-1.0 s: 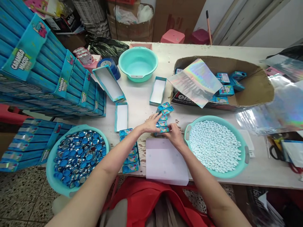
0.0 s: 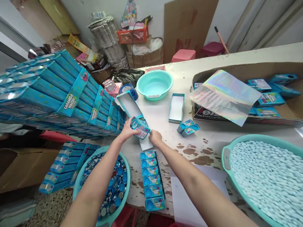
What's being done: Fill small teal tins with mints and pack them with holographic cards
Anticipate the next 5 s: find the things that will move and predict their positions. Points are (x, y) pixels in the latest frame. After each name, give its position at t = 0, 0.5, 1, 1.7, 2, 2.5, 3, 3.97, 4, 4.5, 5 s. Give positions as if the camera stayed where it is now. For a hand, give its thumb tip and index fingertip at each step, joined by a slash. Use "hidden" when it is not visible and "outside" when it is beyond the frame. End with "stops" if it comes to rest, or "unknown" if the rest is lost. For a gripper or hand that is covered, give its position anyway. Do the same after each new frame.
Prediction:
bunch of three teal candy boxes: (140, 127) (159, 124) stops
pair of teal candy boxes: (188, 128) (188, 128) (189, 125) (188, 135) (170, 136) (167, 134) (163, 137) stops
teal display tray with white inside: (145, 140) (162, 139) (165, 137) (165, 137) (164, 138) (164, 140) stops
holographic sticker sheet with white backing: (196, 199) (196, 199) (196, 199) (196, 199) (196, 199) (196, 199) (196, 199) (205, 210) (205, 211) (201, 223) (191, 218)
left hand: (140, 131)/(134, 116) (160, 131)/(158, 116) (183, 129)/(187, 119) (187, 142)/(190, 130) (173, 143)/(168, 127) (167, 140)/(164, 128) (167, 143)/(168, 128) (186, 193)/(186, 189) (184, 190)/(185, 187) outside/(185, 226) (159, 185)/(164, 189)
right hand: (151, 135)/(150, 134) (168, 136)/(167, 136) (184, 127)/(196, 120) (197, 135)/(200, 128) (173, 145)/(171, 141) (171, 147)/(171, 137) (170, 146)/(167, 133) (202, 212)/(198, 206) (202, 217)/(197, 209) (215, 196)/(216, 199) (209, 192)/(212, 196)

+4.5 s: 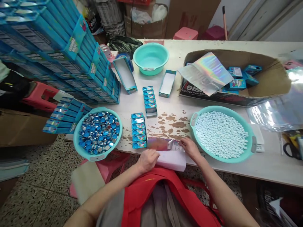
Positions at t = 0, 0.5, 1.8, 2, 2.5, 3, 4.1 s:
holographic sticker sheet with white backing: (167, 154) (160, 153) (157, 142) (156, 143) (151, 143) (152, 141) (148, 144)
small holographic sticker: hidden hidden hidden hidden hidden (144, 119) (148, 127)
left hand: (155, 156)/(157, 157) (143, 137)/(146, 141) (160, 134)/(160, 138) (160, 134)/(160, 138) (147, 140)/(149, 139) (140, 135)/(136, 133) (134, 141)/(131, 132)
right hand: (180, 143)/(180, 145) (176, 141)/(178, 143) (166, 137)/(163, 132) (165, 142)/(162, 138) (168, 126)/(170, 128) (148, 117)/(152, 118) (151, 126)/(156, 127)

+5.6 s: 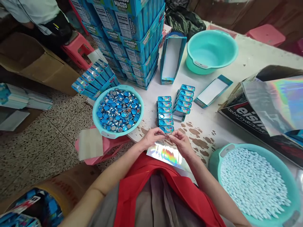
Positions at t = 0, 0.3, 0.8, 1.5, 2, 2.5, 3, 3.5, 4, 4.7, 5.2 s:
small holographic sticker: (167, 136) (164, 132) (164, 129) stops
small holographic sticker: hidden hidden hidden hidden hidden (161, 130) (165, 129) (161, 121) stops
left hand: (166, 137)/(165, 135) (159, 132)/(158, 134) (155, 129)/(157, 129) (154, 147)/(154, 146) (153, 141)/(151, 145) (156, 133)/(159, 130) (165, 129)/(166, 129) (158, 122)/(159, 120) (158, 122)/(158, 124) (154, 140)/(154, 143) (154, 139)/(154, 142)
right hand: (169, 135)/(172, 137) (168, 130)/(169, 131) (168, 128)/(174, 127) (155, 143)/(155, 140) (155, 140)/(154, 142) (167, 135)/(168, 137) (172, 128)/(173, 132) (166, 121)/(168, 123) (168, 119)/(172, 120) (156, 146)/(154, 142) (158, 144)/(158, 141)

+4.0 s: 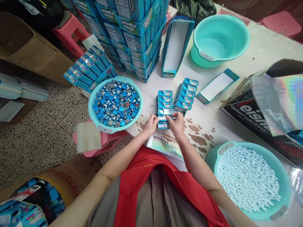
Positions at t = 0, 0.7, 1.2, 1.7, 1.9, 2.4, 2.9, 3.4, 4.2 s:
small holographic sticker: hidden hidden hidden hidden (156, 140) (162, 118) (162, 111) stops
left hand: (157, 118)/(157, 120) (152, 137)/(152, 139) (153, 135)/(153, 138) (153, 135)/(153, 138) (152, 130)/(155, 132) (159, 120)/(160, 123) (158, 111)/(158, 109) (153, 123)/(157, 117) (156, 136)/(156, 138)
right hand: (168, 116)/(172, 117) (154, 143)/(153, 138) (156, 141)/(156, 137) (156, 144)/(155, 145) (161, 138)/(162, 141) (166, 117)/(167, 118) (167, 111)/(170, 111) (167, 110)/(169, 110) (158, 141)/(155, 137)

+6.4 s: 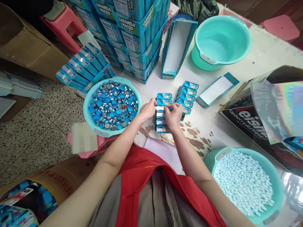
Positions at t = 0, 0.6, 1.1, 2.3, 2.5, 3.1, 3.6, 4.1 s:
small holographic sticker: hidden hidden hidden (170, 139) (167, 130) (161, 102) (161, 102) (164, 102)
left hand: (154, 106)/(156, 104) (151, 117)/(151, 117) (154, 143)/(156, 140) (164, 136)/(164, 129) (164, 130)/(163, 132) (155, 100)/(155, 97) (161, 105)/(161, 103) (158, 145)/(158, 139)
right hand: (167, 106)/(166, 108) (164, 107)/(168, 103) (165, 144)/(165, 139) (176, 137)/(177, 140) (171, 129)/(173, 132) (167, 101)/(166, 102) (160, 108)/(161, 102) (169, 145)/(169, 138)

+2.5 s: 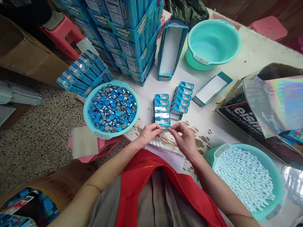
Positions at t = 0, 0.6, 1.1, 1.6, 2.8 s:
small holographic sticker: (165, 129) (158, 103) (159, 103) (161, 103) (161, 103)
left hand: (163, 130)/(162, 132) (153, 101)/(153, 98) (159, 106)/(159, 104) (158, 145)/(158, 140) (165, 128)/(165, 129)
right hand: (169, 128)/(171, 131) (165, 102)/(163, 103) (159, 109)/(159, 103) (169, 144)/(169, 138) (170, 128)/(171, 130)

